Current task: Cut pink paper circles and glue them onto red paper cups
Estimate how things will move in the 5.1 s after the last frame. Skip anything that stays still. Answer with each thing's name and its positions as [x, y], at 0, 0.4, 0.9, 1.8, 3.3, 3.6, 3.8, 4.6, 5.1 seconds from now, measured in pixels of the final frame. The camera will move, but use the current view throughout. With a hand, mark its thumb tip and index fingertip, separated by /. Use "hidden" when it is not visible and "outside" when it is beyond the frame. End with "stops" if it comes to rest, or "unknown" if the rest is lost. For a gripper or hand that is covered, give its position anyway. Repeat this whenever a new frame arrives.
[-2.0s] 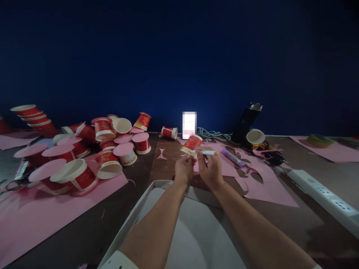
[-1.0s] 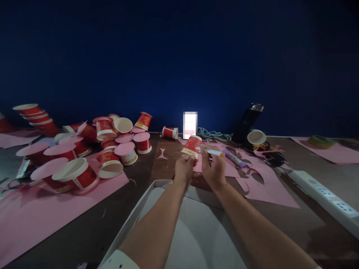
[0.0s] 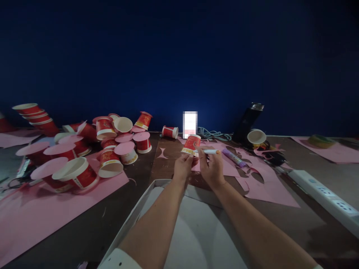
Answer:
red paper cup: [191, 145] [190, 145] [189, 145] [185, 140] [180, 147] [178, 151] stops
left hand: [195, 153]/[196, 156] [194, 153]/[194, 154] [193, 152]/[192, 153] [188, 149]/[188, 149] [190, 160]/[189, 163] [191, 166]/[188, 165] [191, 164]/[189, 164] [196, 158]/[193, 159] [195, 160]/[193, 158]
right hand: [201, 150]/[197, 149] [200, 150]/[196, 150] [200, 150]/[197, 151] [203, 151]/[200, 142] [201, 156]/[197, 147] [199, 154]/[197, 148] [200, 152]/[197, 150] [210, 145]/[204, 151] [209, 145]/[204, 151]

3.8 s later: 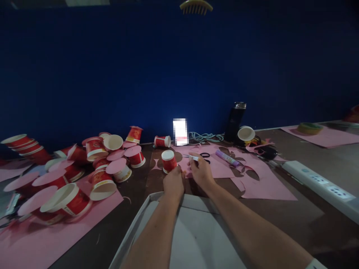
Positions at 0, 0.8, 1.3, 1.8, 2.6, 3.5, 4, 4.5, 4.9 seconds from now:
red paper cup: [169, 161] [169, 160] [169, 160] [169, 160] [169, 160] [167, 160] [165, 159] [182, 169] [185, 171]
white marker pen: [195, 158] [201, 154] [200, 154] [205, 152] [210, 152] [184, 173] [203, 163] [208, 161] [208, 161]
orange marker cap: hidden [185, 164] [185, 165] [179, 164] hidden hidden hidden [156, 171] [156, 171]
left hand: [185, 171]/[183, 172] [188, 165]/[186, 166] [188, 168]/[185, 166] [183, 164]/[182, 163] [159, 165]/[156, 164] unknown
right hand: [190, 158]/[188, 157] [199, 151]/[195, 157] [198, 151]/[195, 157] [205, 148]/[199, 153] [206, 147]/[203, 146] [186, 175]/[184, 169] [197, 160]/[196, 155] [201, 157]/[197, 165] [201, 157]/[197, 162]

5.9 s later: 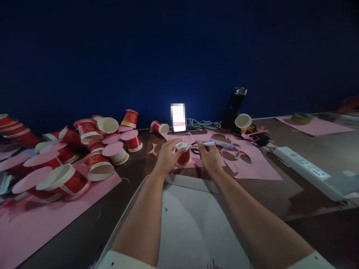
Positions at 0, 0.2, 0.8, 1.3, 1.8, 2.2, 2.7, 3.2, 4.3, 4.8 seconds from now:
white marker pen: [206, 144] [207, 144] [209, 142] [201, 146] [196, 153] [194, 158] [189, 163] [189, 164] [199, 160] [204, 157]
right hand: [199, 140]/[195, 144] [199, 140]/[196, 145] [200, 141]/[198, 144] [193, 147]/[194, 156] [189, 155]/[188, 160] [187, 162]/[183, 163] [183, 165]/[180, 163] [183, 166]/[180, 166] [194, 164]/[189, 164] [197, 161]/[196, 162]

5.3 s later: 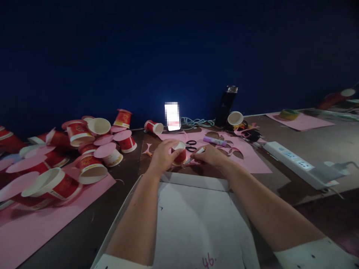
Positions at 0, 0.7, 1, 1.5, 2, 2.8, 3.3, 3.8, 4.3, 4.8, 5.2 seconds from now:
white marker pen: [200, 152] [201, 145] [199, 143] [193, 140] [191, 138] [186, 135] [189, 134] [190, 134] stops
right hand: [192, 156]/[196, 159] [192, 150]/[198, 154] [192, 147]/[197, 151] [189, 143]/[192, 146] [187, 141]/[189, 143] [182, 139]/[185, 140] [183, 139]/[186, 139] stops

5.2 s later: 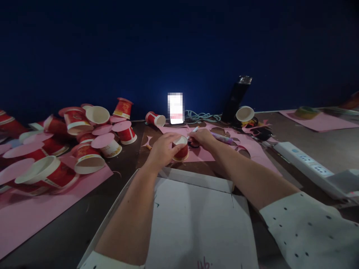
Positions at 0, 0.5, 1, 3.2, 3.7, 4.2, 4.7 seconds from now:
red paper cup: [181, 149] [181, 149] [181, 149] [156, 133] [153, 132] stops
white marker pen: [194, 131] [189, 131] [179, 130] [191, 131] [190, 133] stops
orange marker cap: [149, 146] [149, 146] [149, 146] hidden hidden hidden [168, 139]
left hand: [184, 144]/[184, 136] [184, 144]/[184, 136] [184, 144]/[184, 136] [150, 131]/[144, 124] [152, 148]/[150, 147] [166, 138]/[162, 143] [170, 141]/[171, 139]
right hand: [187, 134]/[190, 136] [181, 136]/[187, 137] [175, 138]/[179, 136] [191, 127]/[187, 131] unknown

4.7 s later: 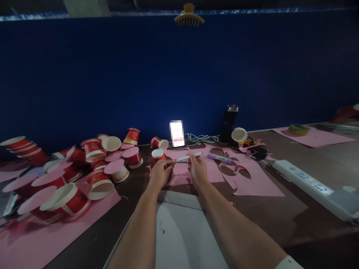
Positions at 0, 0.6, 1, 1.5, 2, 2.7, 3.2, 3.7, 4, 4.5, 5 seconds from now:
white marker pen: [188, 157] [187, 158] [185, 160] [163, 150] hidden hidden [147, 167] stops
orange marker cap: [171, 162] [173, 164] [173, 166] hidden hidden hidden [145, 176] stops
black-handled scissors: [185, 162] [185, 162] [185, 162] [185, 162] [185, 162] [188, 165] [193, 158] [212, 154] [213, 150] [209, 152] [204, 154]
pink paper sheet with scalloped edge: [185, 167] [185, 167] [185, 167] [185, 167] [185, 167] [185, 167] [185, 167] [193, 168] stops
purple glue stick: [219, 158] [219, 158] [219, 158] [219, 158] [219, 158] [219, 158] [219, 158] [219, 158] [230, 154] [226, 148] [226, 148]
left hand: [173, 164]/[174, 162] [174, 166]/[175, 163] [175, 168]/[176, 166] [157, 159]/[157, 157] [144, 161]/[141, 156] [155, 162]/[141, 153] [173, 165]/[171, 163] [178, 166]/[171, 163] [177, 167]/[173, 165] [179, 164]/[173, 162] [183, 172]/[180, 173]
right hand: [189, 153]/[187, 156] [185, 154]/[184, 157] [181, 157]/[181, 160] [179, 157]/[180, 161] [191, 154]/[189, 154] [197, 165]/[194, 164] [194, 164]/[195, 157] [211, 152]/[208, 148] [213, 151]/[216, 145] [210, 152]/[211, 146] [204, 154]/[203, 150]

